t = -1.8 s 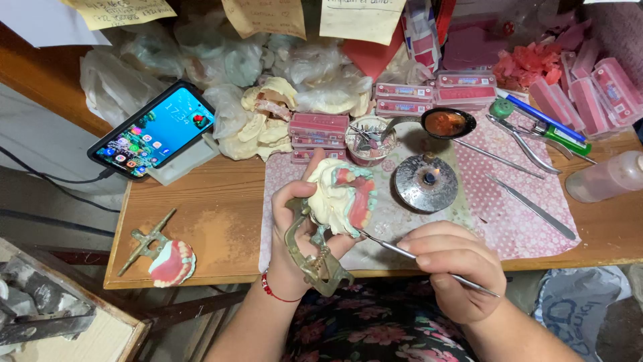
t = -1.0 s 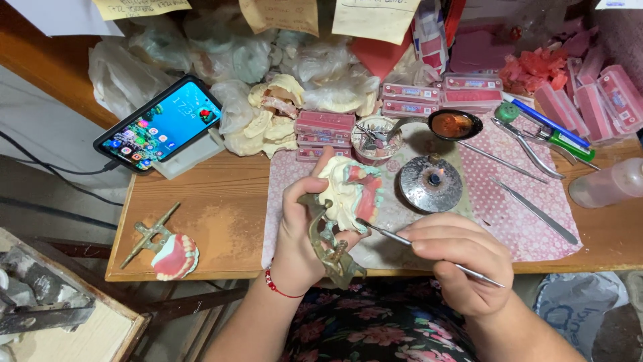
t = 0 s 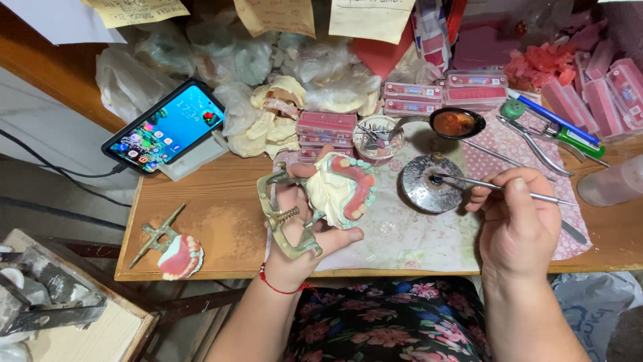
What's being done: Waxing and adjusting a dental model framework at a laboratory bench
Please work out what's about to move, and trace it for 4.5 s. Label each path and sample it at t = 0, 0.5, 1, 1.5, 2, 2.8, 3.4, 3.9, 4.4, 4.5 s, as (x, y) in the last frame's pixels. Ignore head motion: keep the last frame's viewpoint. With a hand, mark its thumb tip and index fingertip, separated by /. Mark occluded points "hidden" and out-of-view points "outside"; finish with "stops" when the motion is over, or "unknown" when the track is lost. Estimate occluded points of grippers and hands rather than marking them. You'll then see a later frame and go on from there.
dental model on brass articulator frame: (323, 199) (325, 200) (325, 204) (328, 203) (322, 203) (323, 204) (323, 205) (334, 208) (345, 210) (347, 210)
metal wax spatula with dark tip: (502, 189) (528, 162) (525, 169) (424, 263) (423, 268) (425, 235) (434, 231) (443, 231) (430, 241) (428, 241)
left hand: (357, 233)/(319, 179) (357, 236)/(318, 182) (355, 244)/(315, 182) (360, 240)/(318, 182) (355, 244)/(312, 181) (353, 243)/(315, 180) (351, 246)/(316, 180) (359, 239)/(324, 186) (354, 232)/(332, 188) (364, 237)/(336, 189)
right hand: (515, 180)/(503, 184) (536, 154)/(525, 156) (542, 164)/(527, 162) (426, 273)/(410, 258) (427, 281)/(412, 267) (445, 242)/(428, 233) (452, 238)/(436, 229) (461, 239)/(438, 227) (430, 246)/(413, 236) (427, 249)/(410, 236)

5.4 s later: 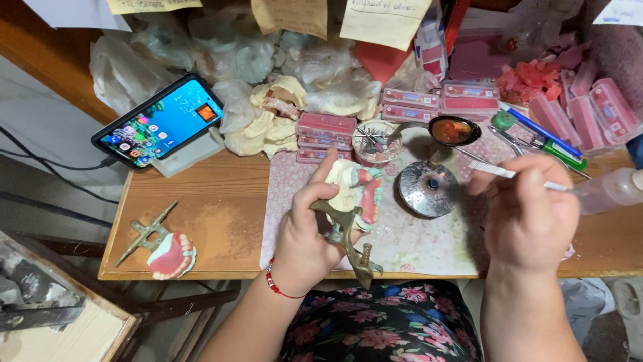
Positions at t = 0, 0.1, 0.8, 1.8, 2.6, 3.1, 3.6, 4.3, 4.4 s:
dental model on brass articulator frame: (349, 209) (352, 211) (359, 213) (351, 212) (337, 204) (327, 200) (349, 219) (336, 227) (336, 228)
metal wax spatula with dark tip: (514, 175) (480, 212) (433, 256) (442, 271) (529, 174) (510, 212) (485, 209) (491, 214) (491, 214)
left hand: (357, 231)/(331, 198) (362, 226)/(334, 200) (356, 227)/(341, 203) (362, 230)/(337, 198) (361, 239)/(320, 176) (356, 245)/(318, 168) (367, 262)/(345, 202) (341, 264)/(310, 205) (336, 261)/(307, 208)
right hand: (530, 169)/(508, 171) (485, 211)/(464, 207) (425, 263)/(411, 249) (441, 280)/(423, 266) (531, 170)/(527, 163) (496, 226)/(500, 198) (492, 215)/(485, 206) (496, 209)/(512, 221) (498, 209)/(514, 221)

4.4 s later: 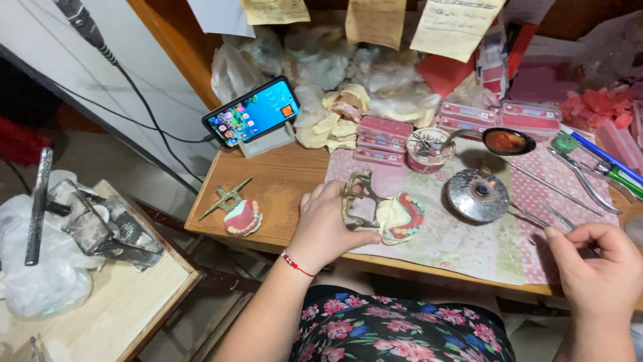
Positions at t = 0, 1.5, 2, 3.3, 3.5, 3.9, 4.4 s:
slim double-ended steel carver: (555, 188) (555, 188) (555, 188) (474, 243) (480, 255) (613, 234) (605, 260)
left hand: (382, 242)/(360, 194) (371, 223)/(344, 173) (366, 222)/(344, 175) (438, 226)/(445, 216) (451, 233)/(446, 232) (502, 138)/(464, 140) (500, 120)/(502, 119)
right hand: (553, 226)/(570, 240) (582, 225)/(587, 223) (582, 217)/(578, 213) (515, 268)/(512, 248) (516, 278)/(514, 255) (597, 249)/(611, 226) (590, 253)/(594, 253)

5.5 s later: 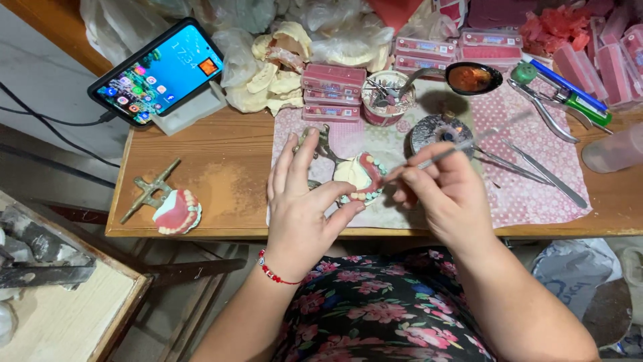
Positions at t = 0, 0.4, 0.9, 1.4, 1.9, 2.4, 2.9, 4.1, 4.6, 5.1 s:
slim double-ended steel carver: (452, 150) (406, 122) (393, 126) (386, 126) (389, 162) (537, 121) (537, 130) stops
left hand: (361, 203)/(352, 195) (361, 200)/(354, 192) (362, 200)/(355, 192) (362, 201)/(354, 195) (365, 195)/(357, 186) (379, 189)/(370, 188) (389, 193)/(379, 191) (273, 177)/(274, 147) (275, 184)/(265, 164) (392, 201)/(373, 179)
right hand: (409, 172)/(414, 165) (374, 161)/(377, 156) (368, 162)/(369, 163) (363, 172)/(364, 171) (382, 180)/(386, 176) (576, 146)/(578, 127) (540, 160)/(535, 158) (504, 153)/(504, 152) (511, 158)/(506, 156) (513, 161)/(508, 156)

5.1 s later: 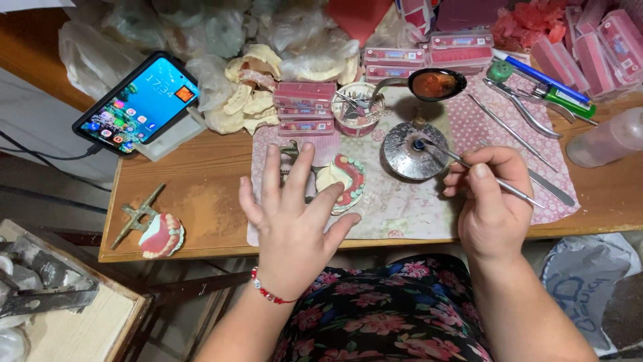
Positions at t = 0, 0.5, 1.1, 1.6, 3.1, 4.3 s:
metal wax spatula with dark tip: (482, 173) (486, 192) (472, 203) (470, 204) (466, 207) (464, 208)
left hand: (360, 214)/(339, 193) (346, 216)/(337, 204) (346, 215)/(334, 200) stops
right hand: (478, 165)/(475, 160) (482, 183)/(472, 179) (461, 193)/(451, 193) (457, 194)/(448, 193) (452, 197)/(443, 199) (450, 197)/(441, 201)

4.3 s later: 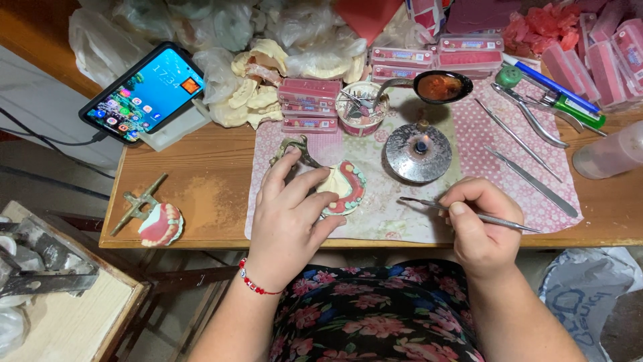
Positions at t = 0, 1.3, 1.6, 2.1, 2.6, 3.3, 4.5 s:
metal wax spatula with dark tip: (469, 213) (468, 215) (468, 214) (468, 214) (459, 218) stops
right hand: (455, 202)/(446, 204) (454, 202)/(446, 205) (455, 202)/(445, 205) (454, 202)/(445, 205) (445, 206)/(437, 203) stops

